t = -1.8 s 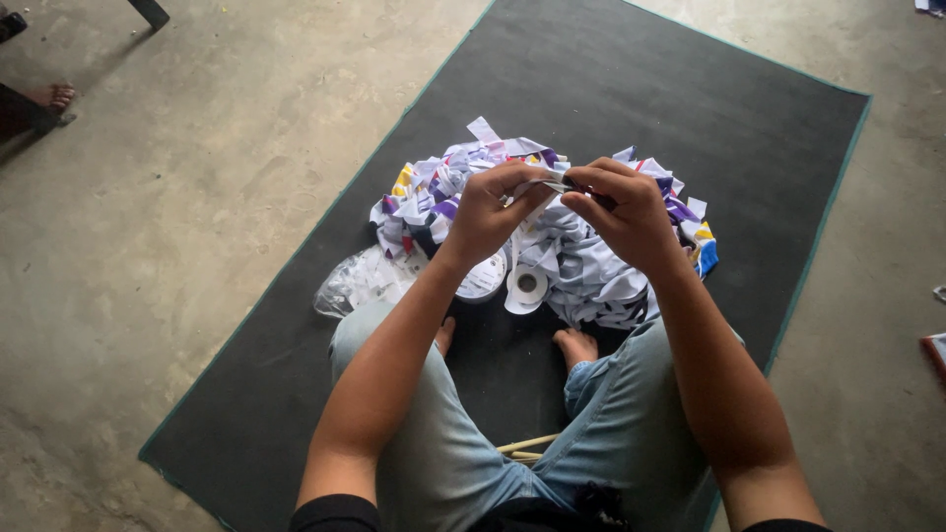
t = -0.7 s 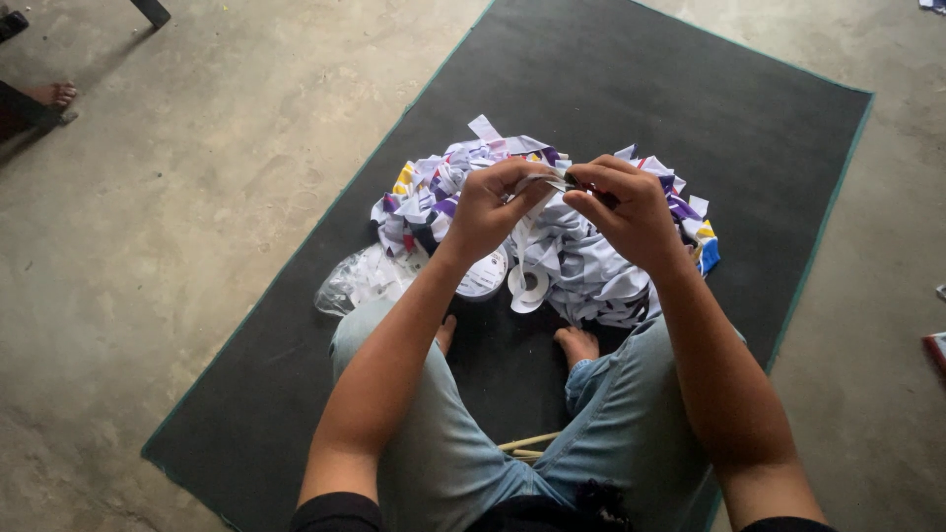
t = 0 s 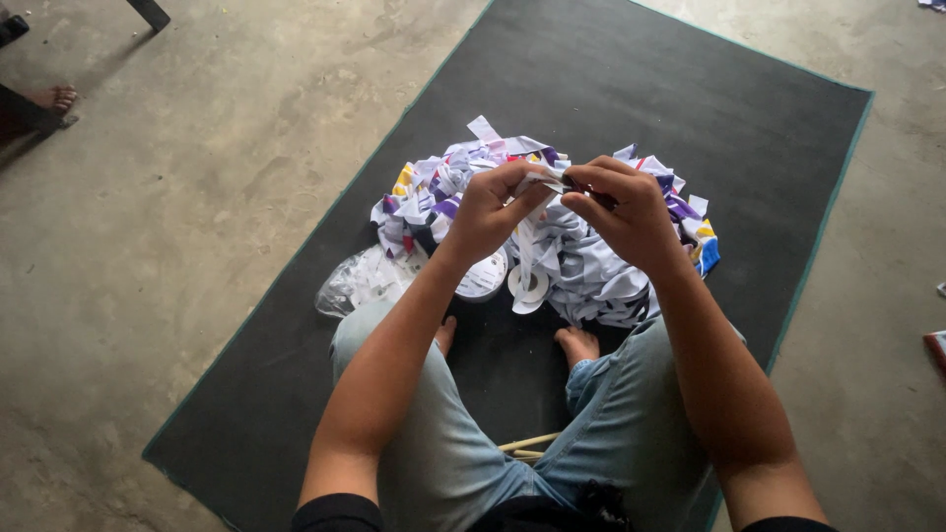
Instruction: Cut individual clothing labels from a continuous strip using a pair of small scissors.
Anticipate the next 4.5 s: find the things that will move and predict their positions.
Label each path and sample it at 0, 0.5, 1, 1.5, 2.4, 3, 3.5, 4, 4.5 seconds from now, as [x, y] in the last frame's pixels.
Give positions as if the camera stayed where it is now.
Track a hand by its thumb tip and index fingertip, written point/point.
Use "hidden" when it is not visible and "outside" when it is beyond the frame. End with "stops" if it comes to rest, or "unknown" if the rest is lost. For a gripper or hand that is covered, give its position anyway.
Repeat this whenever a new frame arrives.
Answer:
small black thread snips: [572, 180] [572, 181] [572, 183] [573, 185] [574, 185] [581, 171] [595, 177] [576, 180] [576, 184]
white printed label strip: [529, 214] [530, 216] [530, 221] [533, 234] [532, 231] [531, 226] [543, 220] [528, 219] [527, 221]
right hand: [563, 194]/[557, 173] [563, 192]/[555, 167] [562, 196]/[555, 171] [562, 199]/[555, 179] [568, 195]/[558, 179] [582, 180]/[572, 169] [571, 192]/[571, 196] [579, 184]/[565, 170] [575, 192]/[561, 175]

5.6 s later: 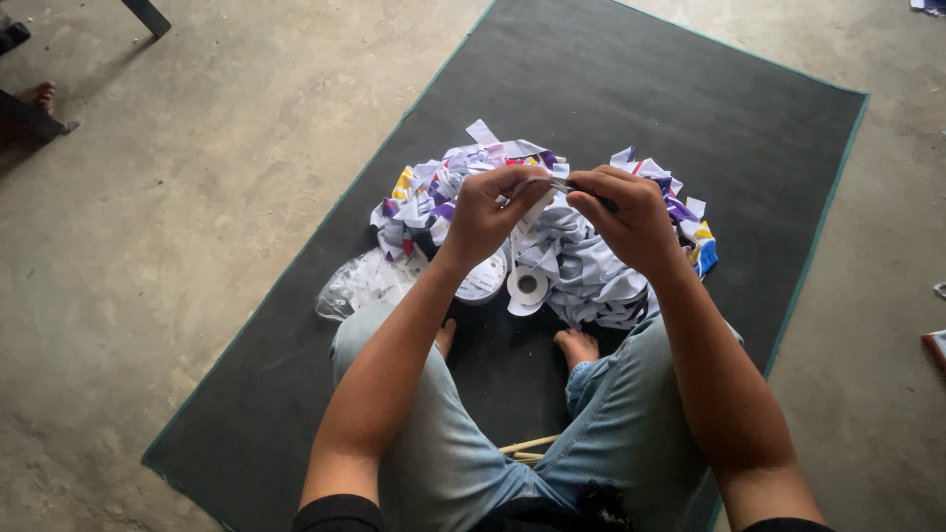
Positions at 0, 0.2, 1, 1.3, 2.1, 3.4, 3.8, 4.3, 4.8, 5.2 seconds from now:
small black thread snips: [573, 186] [573, 186] [574, 181] [578, 174] [570, 190] [571, 191] [582, 171] [578, 176] [573, 186] [593, 175]
left hand: [545, 181]/[554, 173] [545, 181]/[552, 175] [547, 185]/[554, 177] [546, 182]/[555, 179] [552, 192]/[562, 190] [554, 195]/[563, 189] [551, 188]/[559, 184] [546, 187]/[550, 179] [539, 195]/[540, 182] [547, 214]/[544, 192]
right hand: [571, 191]/[557, 175] [571, 192]/[557, 177] [572, 185]/[560, 177] [575, 183]/[565, 171] [565, 198]/[557, 179] [564, 192]/[552, 184] [589, 169]/[573, 168] [568, 185]/[572, 154] [537, 203]/[547, 176] [551, 196]/[561, 169]

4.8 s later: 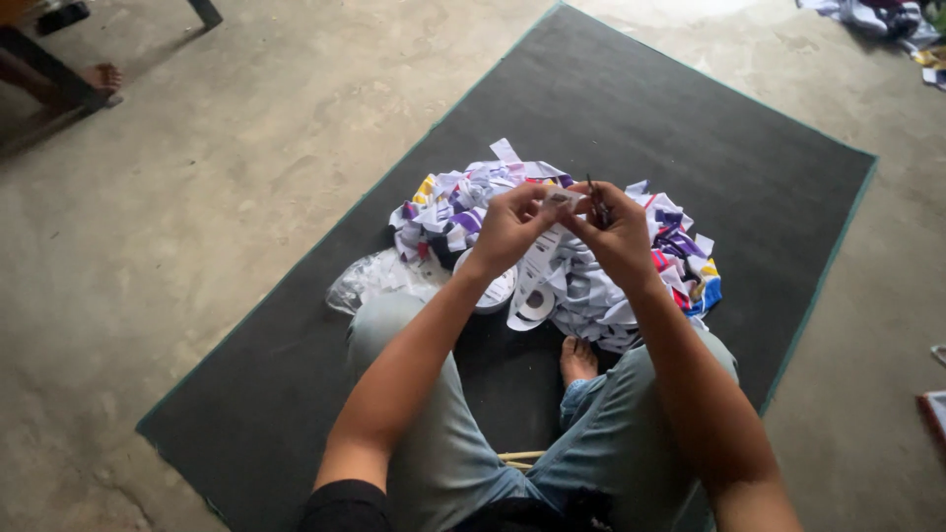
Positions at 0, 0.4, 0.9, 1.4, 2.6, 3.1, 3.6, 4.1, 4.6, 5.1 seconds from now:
small black thread snips: [596, 202] [616, 194] [624, 193] [657, 183] [635, 206] [650, 199] [641, 197] [649, 198] [638, 197] [595, 216]
white printed label strip: [545, 241] [553, 242] [566, 243] [587, 240] [575, 254] [577, 243] [575, 245] [576, 239] [570, 245] [551, 254]
left hand: [563, 207]/[565, 195] [569, 226]/[568, 205] [577, 246]/[578, 225] [581, 270]/[584, 260] [592, 255]/[586, 253] [585, 247]/[583, 244] [590, 249]/[589, 240] [582, 254]/[585, 210] [578, 264]/[591, 239] [562, 241]/[572, 199]
right hand: [560, 214]/[572, 191] [574, 210]/[586, 185] [583, 206]/[593, 186] [611, 189]/[624, 178] [581, 219]/[598, 206] [601, 209]/[616, 199] [594, 206]/[609, 198] [602, 205]/[617, 200] [599, 210]/[609, 197] [593, 219]/[584, 213]

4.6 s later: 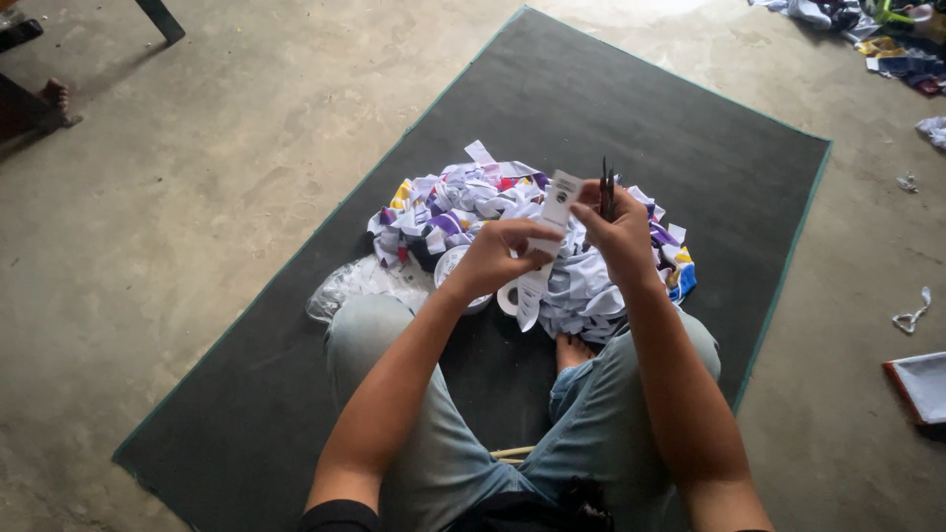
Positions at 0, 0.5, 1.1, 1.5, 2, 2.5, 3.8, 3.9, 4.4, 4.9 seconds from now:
small black thread snips: [606, 191] [567, 211] [570, 222] [566, 224] [554, 230] stops
white printed label strip: [544, 241] [526, 251] [528, 254] [529, 257] [534, 262] stops
left hand: [552, 258]/[563, 233] [536, 237]/[542, 196] [539, 240]/[545, 196] [540, 241]/[545, 196] [547, 251]/[553, 207] stops
right hand: [570, 205]/[578, 192] [565, 214]/[556, 209] [568, 226]/[579, 233] [566, 221]/[578, 235] [558, 228]/[568, 240] stops

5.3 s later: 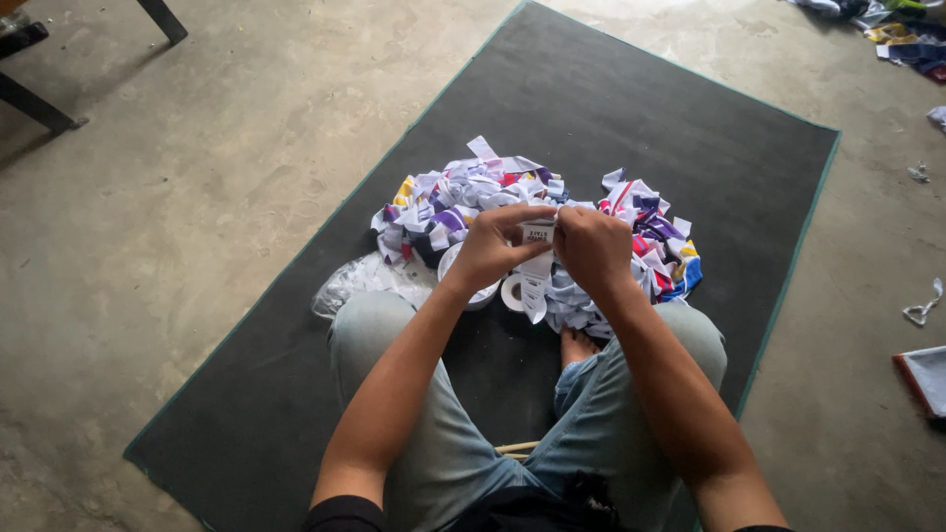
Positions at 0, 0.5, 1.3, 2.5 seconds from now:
small black thread snips: [551, 223] [551, 223] [566, 212] [591, 231]
white printed label strip: [537, 263] [536, 263] [524, 247] [553, 243]
cut white clothing label: hidden hidden [517, 189] [463, 287]
left hand: [553, 248]/[559, 204] [553, 249]/[559, 204] [534, 220]/[528, 175] [462, 299]/[457, 288]
right hand: [558, 223]/[567, 232] [555, 223]/[565, 232] [531, 229]/[539, 219] [554, 238]/[567, 238]

